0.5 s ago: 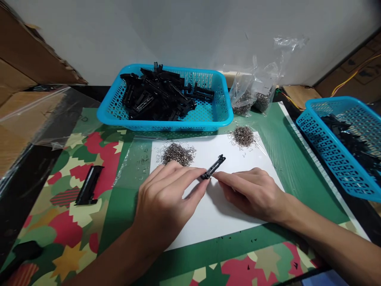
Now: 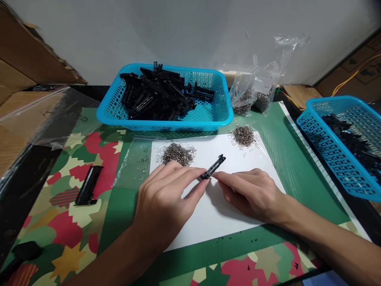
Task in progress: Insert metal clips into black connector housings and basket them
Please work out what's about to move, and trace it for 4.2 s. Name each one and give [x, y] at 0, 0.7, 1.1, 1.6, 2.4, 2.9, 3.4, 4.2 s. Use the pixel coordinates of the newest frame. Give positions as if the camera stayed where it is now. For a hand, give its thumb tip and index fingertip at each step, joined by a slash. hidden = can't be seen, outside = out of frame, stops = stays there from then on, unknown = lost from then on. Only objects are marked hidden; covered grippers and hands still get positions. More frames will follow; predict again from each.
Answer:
right hand: [227, 185]/[216, 185] [226, 184]/[214, 183] [226, 183]/[214, 180] [225, 183]/[212, 178] [223, 184]/[210, 177] [224, 185]/[214, 185] stops

